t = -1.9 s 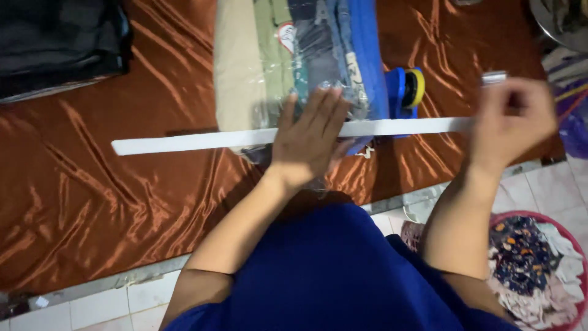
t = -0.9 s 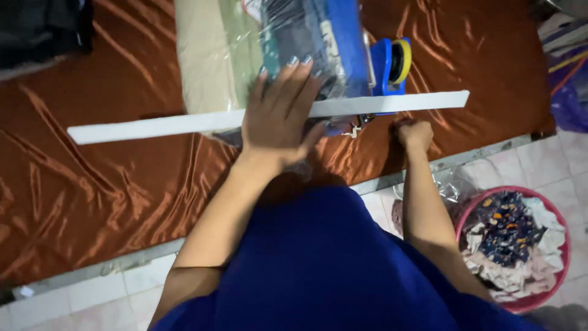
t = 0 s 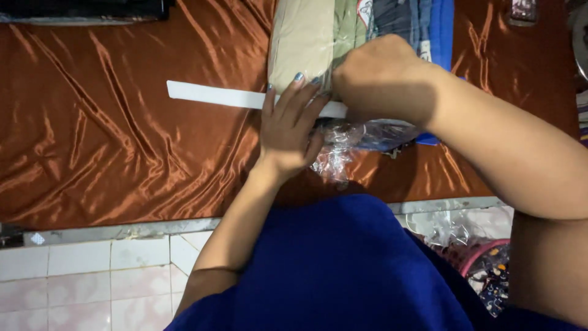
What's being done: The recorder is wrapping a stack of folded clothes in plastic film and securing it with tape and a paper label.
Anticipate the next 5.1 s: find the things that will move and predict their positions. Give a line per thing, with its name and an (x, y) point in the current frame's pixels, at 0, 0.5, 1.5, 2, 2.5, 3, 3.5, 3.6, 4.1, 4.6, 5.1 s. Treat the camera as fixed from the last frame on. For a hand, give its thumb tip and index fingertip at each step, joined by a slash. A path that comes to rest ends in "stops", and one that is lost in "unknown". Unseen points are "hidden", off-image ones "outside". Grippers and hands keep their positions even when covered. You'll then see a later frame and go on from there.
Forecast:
plastic-wrapped stack of folded clothes: (354, 37) (354, 37) (354, 37) (354, 37) (354, 37) (354, 37) (362, 36) (369, 41) (323, 72) (236, 101) (268, 91)
long white printed paper strip: (326, 109) (346, 112) (408, 137) (480, 125) (544, 114) (466, 88) (472, 82) stops
left hand: (318, 133)/(324, 97) (323, 135)/(328, 98) (411, 121)/(415, 89) (411, 122)/(419, 88) (407, 126)/(412, 88) (421, 137)/(437, 82) (235, 39)/(249, 43) (267, 60)/(295, 63) (178, 116)/(199, 112) (148, 130)/(128, 105) (202, 115)/(153, 88)
right hand: (356, 108)/(363, 96) (407, 61)/(438, 44) (578, 152)/(570, 166) unknown

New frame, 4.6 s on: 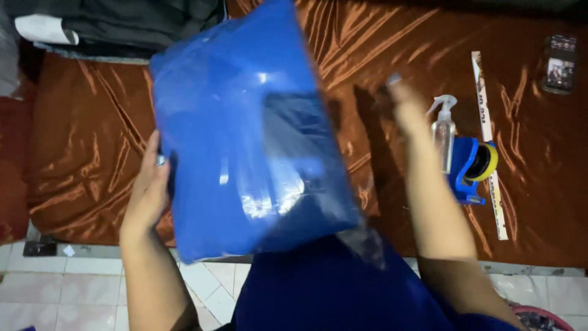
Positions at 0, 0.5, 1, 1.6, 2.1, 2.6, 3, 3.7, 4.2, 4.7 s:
plastic-wrapped stack of folded clothes: (250, 138) (279, 131) (364, 103) (374, 99) (374, 99) (374, 99) (374, 99) (383, 97) (391, 98) (386, 96)
long white printed paper strip: (489, 143) (489, 143) (489, 143) (489, 143) (489, 143) (469, 133) (460, 112) (300, 173) (322, 186) (330, 186)
left hand: (167, 159)/(155, 133) (217, 149)/(180, 120) (274, 111)/(282, 106) (251, 96)/(260, 83) (339, 142)/(332, 82) (371, 192)/(397, 154) (388, 198)/(401, 190) (391, 184)/(409, 168) (397, 212)/(413, 197) (381, 201)/(390, 182)
right hand: (394, 81)/(379, 87) (393, 112)/(384, 116) (494, 120)/(469, 122) (527, 108)/(483, 86) (471, 174)/(444, 151) (462, 184)/(475, 174) (499, 192)/(502, 178) (410, 183)/(424, 180) (418, 181)/(429, 185) (428, 200)/(435, 188)

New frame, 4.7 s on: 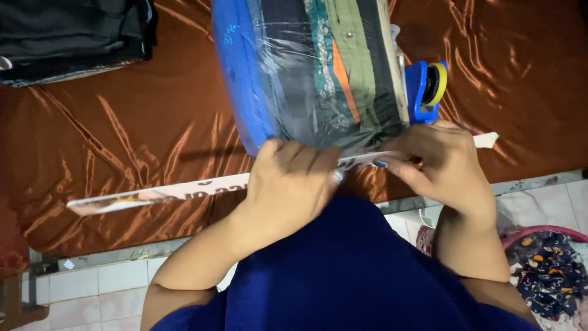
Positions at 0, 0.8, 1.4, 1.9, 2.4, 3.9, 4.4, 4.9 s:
long white printed paper strip: (285, 173) (291, 158) (283, 144) (274, 144) (273, 146) (265, 150) (270, 146) (272, 145)
left hand: (331, 178)/(336, 156) (319, 162)/(323, 144) (356, 151)/(371, 127) (351, 138)/(370, 106) (354, 135)/(371, 107) (352, 142)/(366, 117) (355, 137)/(368, 115) (304, 150)/(319, 114)
right hand: (387, 162)/(392, 148) (392, 155)/(400, 138) (406, 124)/(421, 116) (450, 113)/(453, 107) (435, 132)/(433, 134) (471, 106)/(472, 105) (441, 139)/(442, 135) (426, 174)/(422, 174)

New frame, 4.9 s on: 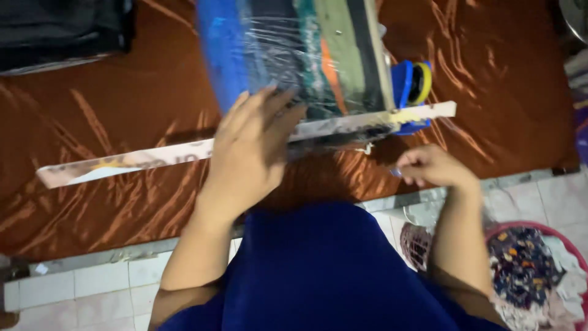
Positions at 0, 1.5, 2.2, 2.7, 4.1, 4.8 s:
long white printed paper strip: (253, 143) (251, 150) (264, 150) (270, 140) (274, 147) (271, 143)
left hand: (285, 148)/(299, 111) (308, 146)/(321, 111) (326, 143)/(330, 103) (302, 147)/(310, 111) (355, 151)/(364, 102) (303, 155)/(310, 125)
right hand: (406, 173)/(402, 173) (433, 122)/(435, 110) (414, 136)/(412, 141) (352, 165)/(364, 159) (430, 142)/(428, 137) (377, 184)/(372, 185)

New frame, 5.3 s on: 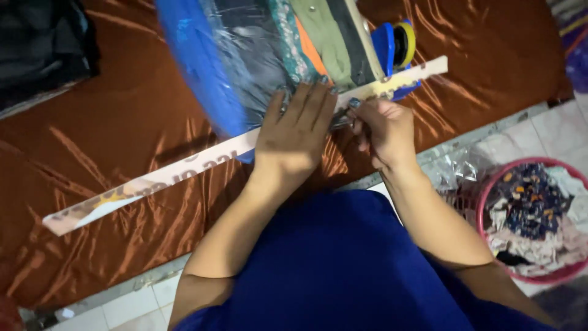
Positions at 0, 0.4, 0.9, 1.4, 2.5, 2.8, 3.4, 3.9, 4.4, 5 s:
long white printed paper strip: (250, 141) (244, 146) (240, 147) (250, 145) (262, 141) (265, 140) (240, 149) (238, 142) (277, 142) (426, 83)
left hand: (321, 129)/(328, 94) (318, 126)/(326, 96) (320, 129)/(324, 98) (331, 127)/(332, 95) (312, 150)/(315, 113) (277, 152)/(279, 124) (259, 157)/(259, 130) (298, 146)/(294, 116) (354, 113)/(345, 67) (356, 118)/(345, 73)
right hand: (359, 106)/(354, 120) (353, 109)/(349, 126) (349, 115)/(342, 133) (393, 112)/(394, 127) (405, 120)/(400, 122) (342, 162)/(337, 166) (309, 135)/(304, 151) (419, 85)/(420, 89) (427, 53)/(437, 78) (557, 17)/(549, 34)

